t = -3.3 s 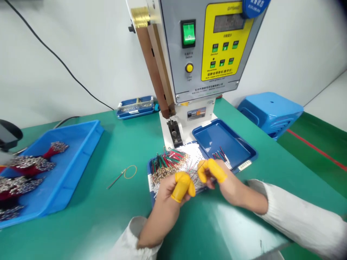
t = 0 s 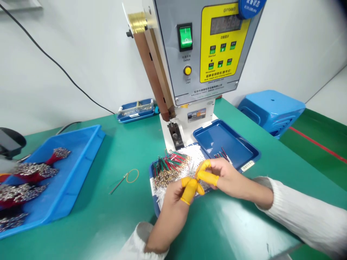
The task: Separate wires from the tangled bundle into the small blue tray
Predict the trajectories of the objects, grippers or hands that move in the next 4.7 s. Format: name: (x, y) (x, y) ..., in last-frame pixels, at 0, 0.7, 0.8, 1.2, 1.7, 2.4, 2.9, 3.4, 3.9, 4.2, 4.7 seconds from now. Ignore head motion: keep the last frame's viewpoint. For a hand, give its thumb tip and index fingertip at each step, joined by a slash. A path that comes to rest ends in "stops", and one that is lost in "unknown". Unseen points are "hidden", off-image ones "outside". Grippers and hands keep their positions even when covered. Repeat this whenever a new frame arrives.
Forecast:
bundle of thin coloured wires: (192, 174) (192, 173) (193, 174) (195, 175) (195, 178) (197, 180) (202, 182) (203, 184) (201, 184) (200, 181) (196, 179)
left hand: (197, 186)/(197, 201) (195, 184)/(191, 203) (197, 185)/(192, 205) (199, 186)/(192, 205) (198, 187)/(199, 203) (204, 189)/(208, 207) (209, 193)/(210, 211) (208, 193)/(207, 214) (206, 196)/(204, 217) (203, 189)/(205, 210) (200, 190)/(205, 207)
right hand: (195, 181)/(199, 182) (195, 185)/(199, 180) (196, 187)/(201, 183) (198, 184)/(204, 192) (204, 183)/(212, 194) (203, 181)/(215, 197) (210, 178)/(223, 197) (212, 177)/(222, 195) (217, 153)/(227, 175) (213, 151)/(213, 170) (204, 169)/(200, 178)

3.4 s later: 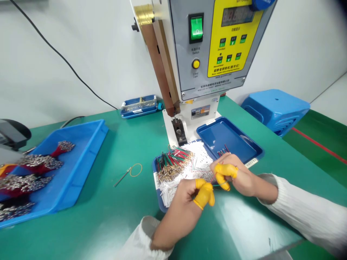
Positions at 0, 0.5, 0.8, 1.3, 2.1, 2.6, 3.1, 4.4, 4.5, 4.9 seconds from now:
bundle of thin coloured wires: (207, 178) (205, 179) (204, 175) (200, 174) (199, 174) (204, 176) (205, 177) (201, 173) stops
left hand: (213, 187)/(211, 208) (210, 190)/(208, 211) (207, 183)/(209, 204) (204, 184)/(208, 202) (206, 184)/(208, 200) (211, 185)/(211, 203) (209, 186)/(209, 204) (203, 182)/(206, 200) stops
right hand: (216, 172)/(226, 190) (221, 149)/(231, 171) (217, 147)/(217, 165) (209, 164)/(204, 172) (205, 177)/(213, 188) (211, 177)/(223, 192) (215, 174)/(226, 192) (206, 163)/(209, 170) (206, 163)/(207, 169) (205, 172)/(201, 171)

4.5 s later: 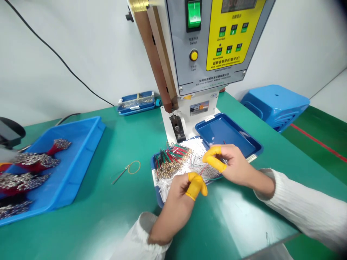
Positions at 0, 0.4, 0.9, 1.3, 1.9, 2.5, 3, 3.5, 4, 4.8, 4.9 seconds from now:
bundle of thin coloured wires: (200, 170) (197, 169) (198, 170) (200, 169) (192, 164) (193, 164) stops
small white sleeve: hidden hidden hidden hidden hidden hidden (203, 147) (208, 148) (206, 148) (206, 153) (205, 153)
left hand: (201, 179)/(204, 196) (202, 179)/(206, 197) (203, 180)/(206, 198) (200, 179)/(205, 195) (188, 170)/(193, 186) (192, 170)/(193, 186) (193, 171)/(195, 186) (196, 171)/(197, 183) (197, 173)/(200, 184) (194, 171)/(197, 185) (193, 170)/(194, 186)
right hand: (204, 160)/(205, 166) (204, 169)/(199, 168) (208, 177)/(199, 168) (240, 137)/(242, 160) (205, 164)/(197, 164) (205, 165)/(196, 162) (209, 152)/(202, 152) (211, 149)/(210, 145) (207, 151)/(205, 146) (207, 155)/(205, 153) (207, 156)/(205, 155)

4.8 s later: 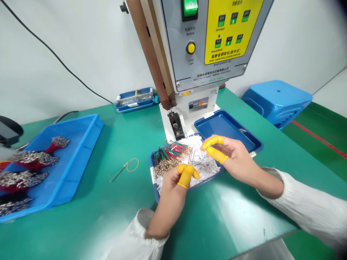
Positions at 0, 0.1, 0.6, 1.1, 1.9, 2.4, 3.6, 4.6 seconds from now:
small white sleeve: (204, 150) (204, 150) (201, 151) (198, 155) (198, 154) (199, 153) (197, 162) (196, 164)
left hand: (192, 168)/(195, 182) (191, 167)/(193, 183) (189, 166)/(193, 180) (189, 166)/(191, 180) (186, 165)/(188, 179) (187, 166)/(191, 178) (195, 170)/(194, 190) (198, 172)/(200, 184)
right hand: (206, 152)/(203, 151) (206, 154)/(203, 153) (203, 153)/(202, 155) (201, 156)/(198, 158) (199, 157)/(196, 155) (200, 157)/(200, 153) (198, 172)/(201, 165) (197, 170)/(197, 168)

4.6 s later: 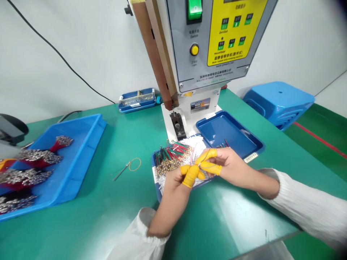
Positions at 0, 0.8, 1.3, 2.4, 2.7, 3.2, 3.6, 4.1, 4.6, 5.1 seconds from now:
small white sleeve: hidden hidden hidden (204, 148) (209, 146) (209, 144) (209, 144) (205, 151) (202, 165) (201, 169)
left hand: (200, 172)/(202, 185) (191, 168)/(186, 183) (196, 167)/(190, 184) (197, 169)/(199, 181) (201, 172)/(205, 183) (205, 174)/(208, 186) (204, 174)/(208, 186) (205, 175)/(209, 187) (207, 178)/(209, 188) (205, 177)/(203, 193)
right hand: (199, 171)/(199, 168) (206, 162)/(196, 161) (211, 162)/(200, 165) (207, 151)/(200, 149) (210, 144)/(208, 141) (211, 144)/(210, 140) (210, 144)/(209, 140) (207, 152)/(205, 148) (203, 166)/(198, 147) (203, 166)/(196, 151)

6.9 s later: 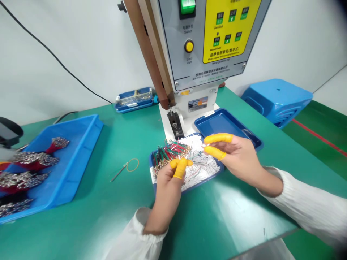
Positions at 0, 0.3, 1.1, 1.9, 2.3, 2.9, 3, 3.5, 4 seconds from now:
left hand: (187, 162)/(182, 181) (188, 164)/(183, 180) (187, 165)/(181, 180) (190, 171)/(187, 178) (189, 166)/(184, 178) (189, 164)/(187, 176) (188, 164)/(189, 173) (188, 164)/(188, 175) (187, 163)/(191, 172)
right hand: (205, 152)/(206, 144) (204, 154)/(205, 145) (203, 159)/(203, 148) (202, 160)/(201, 151) (204, 155)/(202, 147) (207, 155)/(203, 148) (207, 155)/(202, 148) (207, 156)/(200, 153) (207, 154)/(201, 152)

